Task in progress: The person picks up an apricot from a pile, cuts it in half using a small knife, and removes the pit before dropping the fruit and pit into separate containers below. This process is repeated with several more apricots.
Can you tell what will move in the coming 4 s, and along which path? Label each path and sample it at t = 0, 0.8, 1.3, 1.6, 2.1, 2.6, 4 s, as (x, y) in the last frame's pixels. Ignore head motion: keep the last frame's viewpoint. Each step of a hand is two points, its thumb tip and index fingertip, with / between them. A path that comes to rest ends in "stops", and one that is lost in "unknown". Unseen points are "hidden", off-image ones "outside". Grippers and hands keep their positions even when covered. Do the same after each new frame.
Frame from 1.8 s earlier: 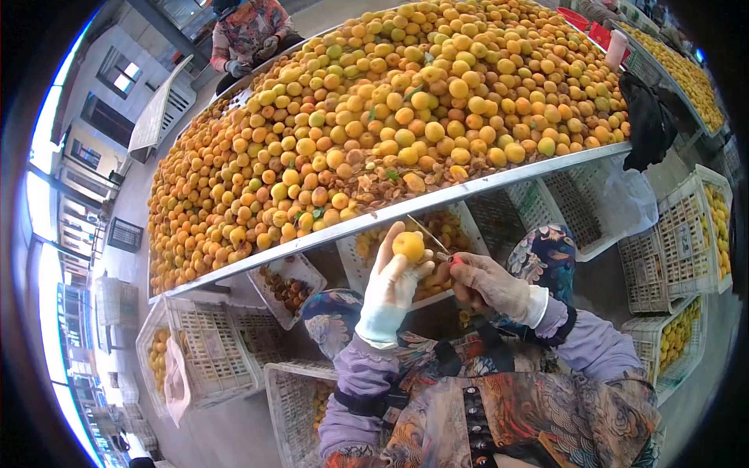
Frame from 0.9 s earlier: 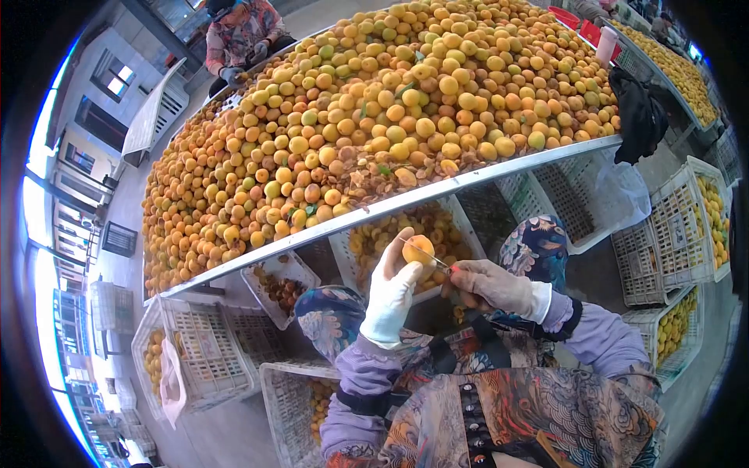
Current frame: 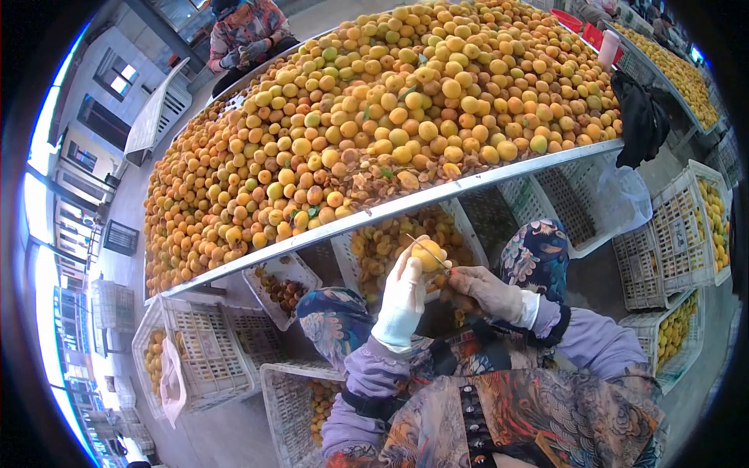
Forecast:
small red-handled knife: (448, 269) (446, 267) (447, 267) (449, 264) (442, 260) (429, 263) (459, 244)
left hand: (418, 260)/(427, 241) (411, 246)/(425, 233) (417, 246)/(435, 238) (427, 241)/(430, 230) (424, 239)/(434, 241) (397, 243)/(428, 241) (403, 252)/(441, 253)
right hand: (452, 274)/(445, 293) (452, 271)/(446, 297) (449, 272)/(444, 296) (453, 267)/(447, 291) (449, 263)/(441, 293) (439, 264)/(431, 293) (442, 267)/(439, 256)

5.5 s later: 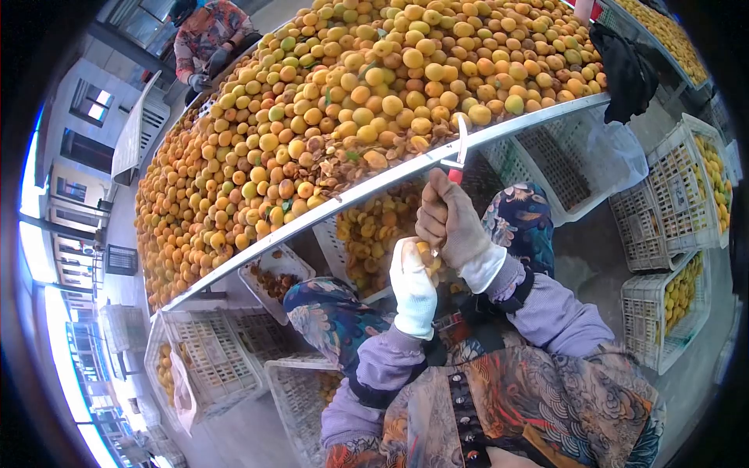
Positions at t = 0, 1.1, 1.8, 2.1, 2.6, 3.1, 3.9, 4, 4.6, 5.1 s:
small red-handled knife: (455, 172) (491, 118) (478, 128) (486, 126) (494, 121) (424, 187) (407, 245) stops
yellow apricot: (425, 254) (320, 157) hidden hidden hidden hidden hidden hidden hidden hidden
yellow apricot: hidden hidden hidden hidden (410, 56) (376, 171) (376, 230) (376, 230) (374, 229) (381, 230)
left hand: (409, 245)/(426, 246) (334, 143)/(335, 153) (371, 166)/(358, 153) (417, 79)/(399, 52) (417, 63)/(409, 45) (355, 176)/(367, 156) (350, 234)/(378, 214) (351, 235)/(380, 216) (363, 234)/(381, 217) (370, 230)/(388, 221)
right hand: (443, 171)/(441, 202) (476, 115)/(469, 133) (476, 124)/(459, 138) (491, 125)/(467, 138) (501, 120)/(476, 132) (430, 187)/(422, 202) (412, 249)/(414, 271) (411, 251)/(413, 273) (402, 250)/(400, 277) (404, 245)/(400, 269)

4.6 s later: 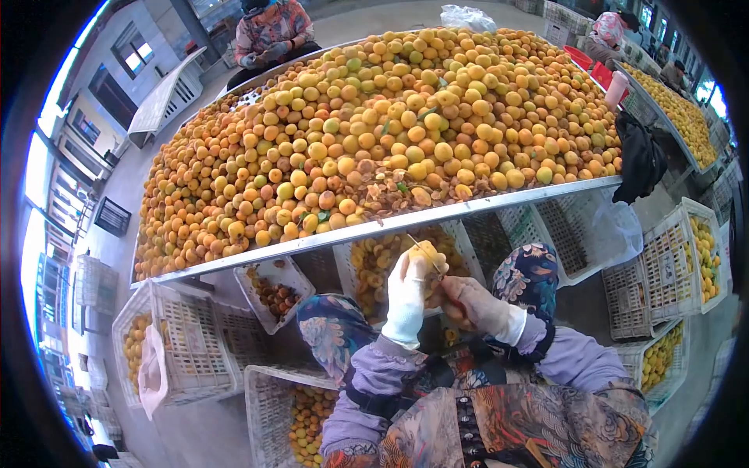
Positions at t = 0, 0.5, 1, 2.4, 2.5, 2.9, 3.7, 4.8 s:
small red-handled knife: (442, 276) (442, 274) (441, 272) (431, 274) (431, 275) (431, 274) (449, 246) (466, 220)
yellow apricot: (424, 255) (426, 258) (427, 256) (420, 253) (421, 254) (419, 254) (437, 273) (411, 283)
left hand: (416, 257)/(429, 247) (419, 255)/(431, 252) (429, 257)/(423, 243) (408, 254)/(421, 249) (408, 254)/(421, 249) (407, 256)/(412, 250) (446, 279)/(433, 255) (383, 267)/(415, 268)
right hand: (447, 278)/(437, 302) (445, 275)/(434, 296) (447, 276)/(436, 296) (440, 273)/(429, 294) (439, 274)/(428, 295) (439, 274)/(427, 295) (437, 258)/(435, 258) (450, 230)/(441, 230)

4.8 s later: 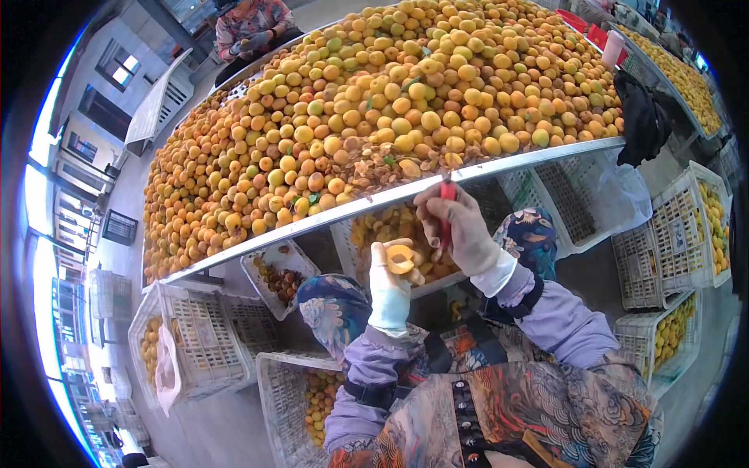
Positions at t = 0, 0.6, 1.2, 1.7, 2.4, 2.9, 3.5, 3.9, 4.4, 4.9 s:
small red-handled knife: (448, 190) (460, 225) (466, 205) (437, 237) (468, 194) (511, 146) (521, 148) (514, 155) (531, 152) (539, 150)
yellow apricot: (400, 259) (436, 269) (439, 269) (441, 267) (442, 265) (396, 198) (357, 169) hidden hidden hidden
left hand: (370, 245)/(405, 243) (415, 246)/(443, 257) (417, 247)/(445, 257) (426, 249)/(449, 260) (422, 247)/(449, 258) (388, 186)/(394, 184) (373, 162)/(370, 164) (410, 204)/(394, 187) (426, 85)/(411, 63) (479, 77)/(472, 59)
right hand: (431, 201)/(422, 202) (431, 235)/(433, 243) (445, 204)/(443, 223) (413, 248)/(415, 252) (449, 193)/(447, 215) (494, 141)/(488, 161) (510, 144)/(501, 161) (502, 152)/(494, 167) (530, 150)/(511, 160) (536, 148)/(521, 158)

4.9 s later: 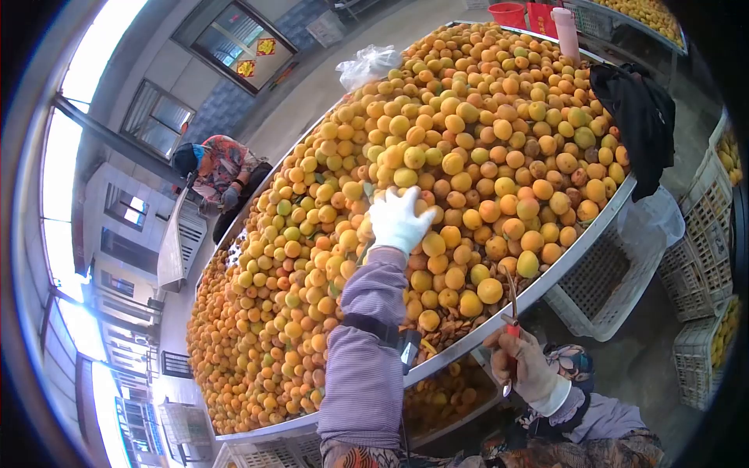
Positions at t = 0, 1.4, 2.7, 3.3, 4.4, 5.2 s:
small red-handled knife: (513, 328) (447, 373) outside (435, 420) (417, 450) (419, 453)
orange apricot: hidden (361, 372) outside (423, 463) (390, 451) (396, 446)
left hand: (431, 212)/(414, 189) (339, 373)/(350, 353) outside/(426, 451) outside/(424, 444) (389, 460)/(386, 436) (383, 454)/(395, 430)
right hand: (507, 334)/(492, 345) (445, 377)/(437, 389) outside (433, 409)/(424, 430) (420, 452)/(425, 466) (417, 458)/outside

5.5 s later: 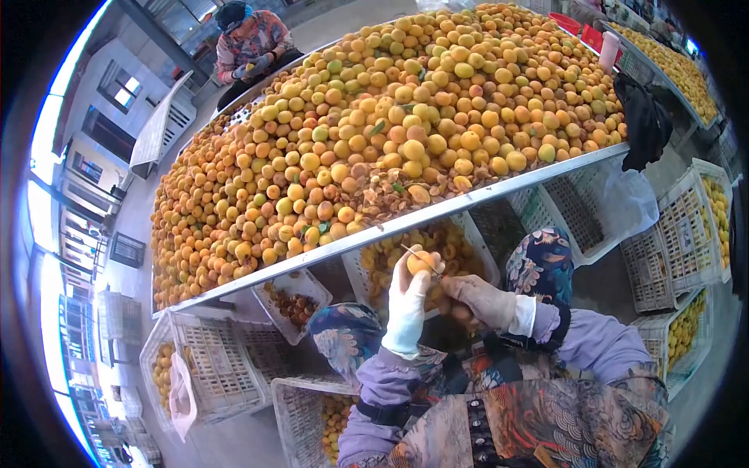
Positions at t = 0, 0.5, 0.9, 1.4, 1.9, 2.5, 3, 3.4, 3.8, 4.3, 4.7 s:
small red-handled knife: (442, 277) (446, 284) (448, 281) (450, 281) (435, 273) (427, 278) (481, 198) (492, 214) (494, 213) (494, 228) (499, 227)
orange apricot: (420, 264) (423, 267) (430, 265) (434, 265) (423, 256) (382, 261) (426, 277) (453, 287) (455, 288) (453, 288) (464, 290)
left hand: (419, 269)/(421, 250) (415, 269)/(424, 256) (418, 268)/(438, 257) (429, 262)/(443, 258) (406, 259)/(430, 251) (366, 265)/(382, 249) (399, 268)/(434, 258) (421, 269)/(465, 276) (427, 269)/(461, 281) (437, 271)/(461, 279) (451, 277)/(469, 281)
right hand: (444, 281)/(446, 311) (447, 286)/(448, 314) (451, 283)/(446, 310) (452, 281)/(446, 305) (442, 275)/(435, 306) (431, 269)/(424, 299) (473, 209)/(458, 234) (471, 222)/(467, 245) (476, 220)/(469, 237) (477, 229)/(468, 242) (489, 213)/(483, 227)

